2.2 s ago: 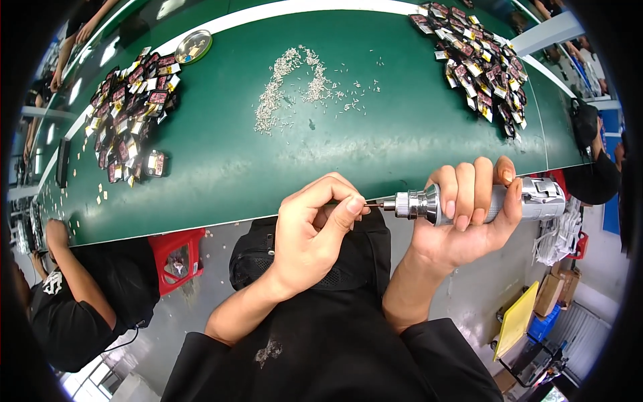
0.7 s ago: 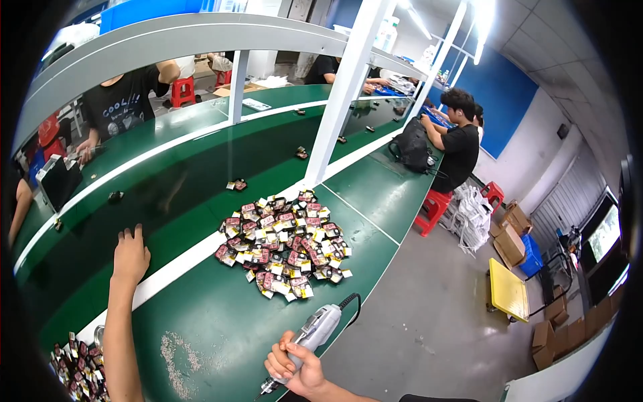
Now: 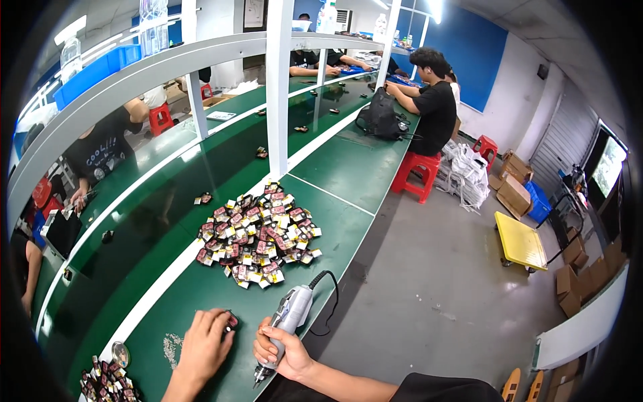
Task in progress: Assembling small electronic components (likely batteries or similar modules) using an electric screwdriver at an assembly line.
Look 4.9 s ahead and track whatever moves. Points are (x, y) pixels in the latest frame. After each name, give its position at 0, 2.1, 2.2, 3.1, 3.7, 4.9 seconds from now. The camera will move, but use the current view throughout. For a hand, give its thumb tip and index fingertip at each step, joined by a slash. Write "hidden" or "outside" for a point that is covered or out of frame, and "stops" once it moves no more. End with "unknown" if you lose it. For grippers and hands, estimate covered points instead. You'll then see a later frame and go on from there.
silver electric screwdriver: (284, 327) (308, 322) (306, 321) (286, 309) (291, 319) (288, 324)
small black module with pink label: (231, 322) (277, 353) stops
left hand: (229, 335)/(226, 317) (268, 371)/(265, 350) stops
right hand: (267, 329)/(267, 334) (315, 311)/(306, 318) (315, 305)/(304, 314) (294, 292)/(284, 306) (300, 294)/(286, 310) (296, 291)/(279, 310)

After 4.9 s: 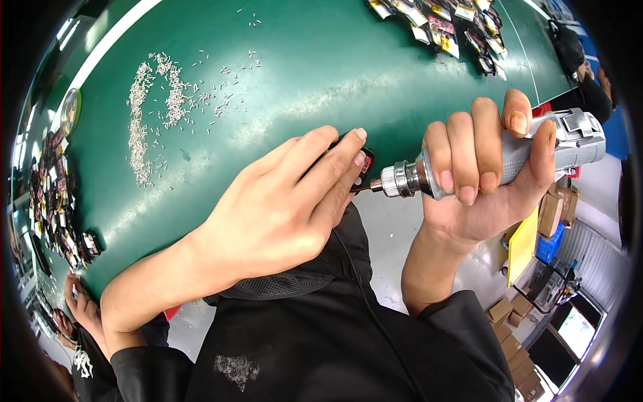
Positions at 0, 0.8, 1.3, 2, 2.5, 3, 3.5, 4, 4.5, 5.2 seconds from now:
silver electric screwdriver: (487, 161) (490, 161) (502, 152) (507, 152) (524, 175) (448, 136) (440, 142) (447, 133) (436, 139) (441, 227)
small black module with pink label: (363, 164) (361, 168) (363, 169) (365, 172) (356, 178) hidden hidden hidden hidden hidden
left hand: (323, 186)/(352, 155) (325, 195)/(353, 156) (324, 199)/(351, 154) (329, 198)/(355, 157) (311, 205)/(325, 171) (43, 207)/(27, 199) (126, 117)/(122, 102) (129, 109)/(121, 104) (168, 211)/(158, 214) (231, 242)/(255, 247)
right hand: (556, 131)/(527, 133) (553, 136)/(521, 134) (567, 132)/(538, 125) (550, 131)/(496, 136) (538, 201)/(499, 148) (485, 105)/(459, 112) (465, 114)/(445, 122) (462, 113)/(440, 122) (428, 113)/(409, 127) (584, 177)/(562, 197)

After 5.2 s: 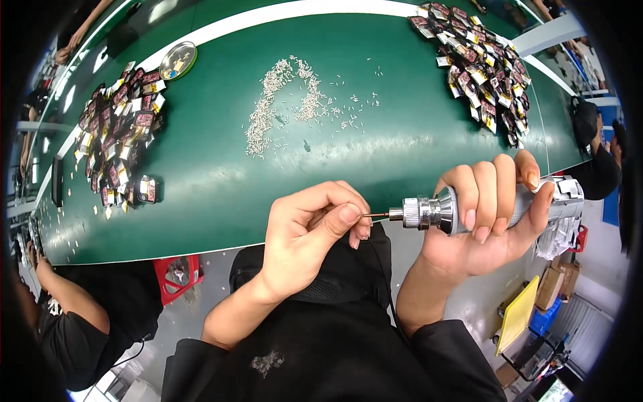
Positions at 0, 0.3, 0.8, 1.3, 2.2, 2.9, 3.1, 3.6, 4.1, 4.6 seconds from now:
silver electric screwdriver: (487, 207) (486, 210) (481, 186) (460, 175) (469, 180) (450, 224) (439, 223) (492, 209) (472, 171) (475, 165)
small black module with pink label: outside outside outside outside outside (394, 177) (393, 181) (391, 188) stops
left hand: (355, 208)/(364, 218) (362, 212)/(364, 219) (258, 99)/(267, 89) (204, 5)/outside (212, 10)/outside (363, 185)/(383, 168) (362, 194)/(382, 174) (351, 216)/(373, 187) (351, 209)/(374, 184) (352, 211)/(378, 180)
right hand: (553, 184)/(537, 182) (555, 190)/(534, 184) (518, 167)/(502, 168) (476, 156)/(464, 160) (479, 159)/(466, 165) (453, 216)/(441, 219) (433, 211)/(423, 212) (521, 203)/(502, 200) (530, 152)/(500, 153) (511, 154)/(480, 154)

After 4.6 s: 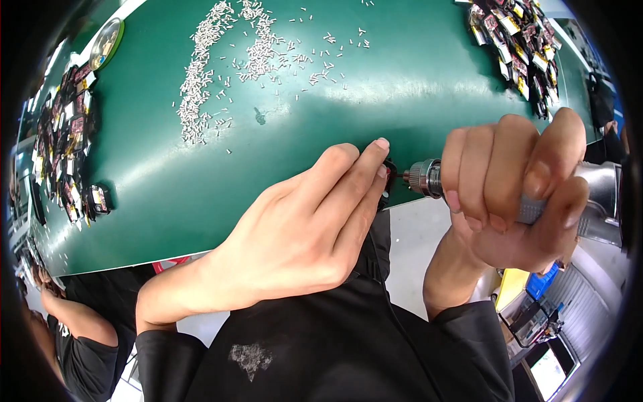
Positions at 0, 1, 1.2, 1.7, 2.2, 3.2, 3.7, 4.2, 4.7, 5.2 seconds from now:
silver electric screwdriver: (527, 191) (483, 169) (487, 178) (491, 185) (500, 244) (477, 167) (475, 166) (475, 225) (430, 236) (521, 235)
small black module with pink label: hidden hidden hidden hidden hidden hidden hidden (325, 187) (346, 181) (351, 192)
left hand: (331, 205)/(365, 166) (153, 94)/(145, 66) (182, 60)/(185, 43) (177, 122)/(177, 130) (287, 246)/(302, 245) outside unknown
right hand: (586, 193)/(542, 175) (506, 147)/(485, 125) (507, 156)/(488, 141) (513, 160)/(494, 152) (594, 220)/(581, 215) (498, 137)/(484, 139) (484, 138)/(469, 141) (487, 207)/(471, 209) (406, 224)/(395, 220) (597, 234)/(568, 227)

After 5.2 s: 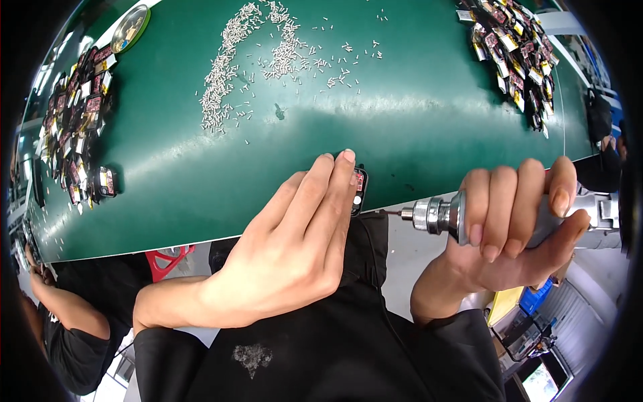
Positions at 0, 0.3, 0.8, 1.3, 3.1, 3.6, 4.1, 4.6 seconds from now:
silver electric screwdriver: (517, 216) (494, 176) (499, 165) (534, 201) (500, 218) (477, 238) (498, 205) (472, 163)
small black module with pink label: (358, 190) (355, 189) (355, 182) (34, 190) hidden hidden hidden hidden
left hand: (312, 223)/(334, 181) (313, 220)/(335, 181) (312, 221)/(332, 179) (111, 158)/(89, 121) (255, 215)/(255, 216) (299, 251)/(309, 250) (311, 208)/(311, 182) outside
right hand: (588, 213)/(559, 203) (576, 159)/(533, 150) (548, 160)/(493, 156) (562, 192)/(540, 180) (564, 187)/(555, 198) (573, 216)/(552, 217) (566, 183)/(550, 185) (488, 140)/(471, 145)

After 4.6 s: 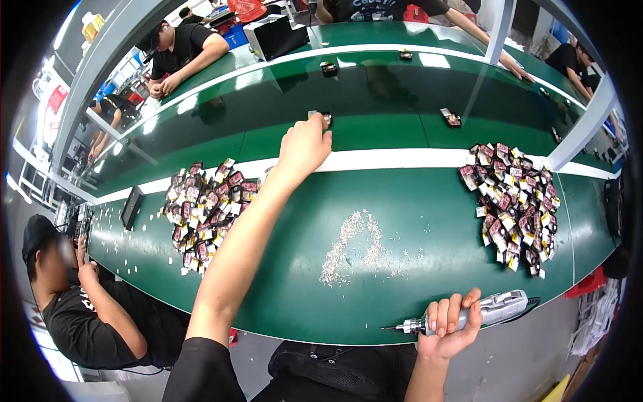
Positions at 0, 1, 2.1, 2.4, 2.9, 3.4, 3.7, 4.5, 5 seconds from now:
silver electric screwdriver: (467, 315) (464, 350) (487, 327) (479, 318) (468, 316) (513, 327) (475, 316) (474, 321) (477, 340)
small black module with pink label and yellow tag: (323, 121) (409, 320) (417, 325) (415, 326) (419, 322) (299, 263) hidden hidden hidden
left hand: (327, 135)/(321, 128) (395, 328)/(417, 311) (385, 334)/(409, 317) (385, 335)/(407, 318) (388, 332)/(408, 316) (292, 282)/(299, 260) (252, 237)/(253, 214) (309, 256)/(309, 256) (371, 341)/(372, 342)
right hand: (480, 300)/(468, 304) (477, 341)/(465, 344) (531, 320)/(506, 319) (517, 307)/(492, 308) (479, 310)/(466, 310) (537, 322)/(529, 303) (495, 301)/(480, 298) (494, 307)/(480, 310) (519, 321)/(504, 323)

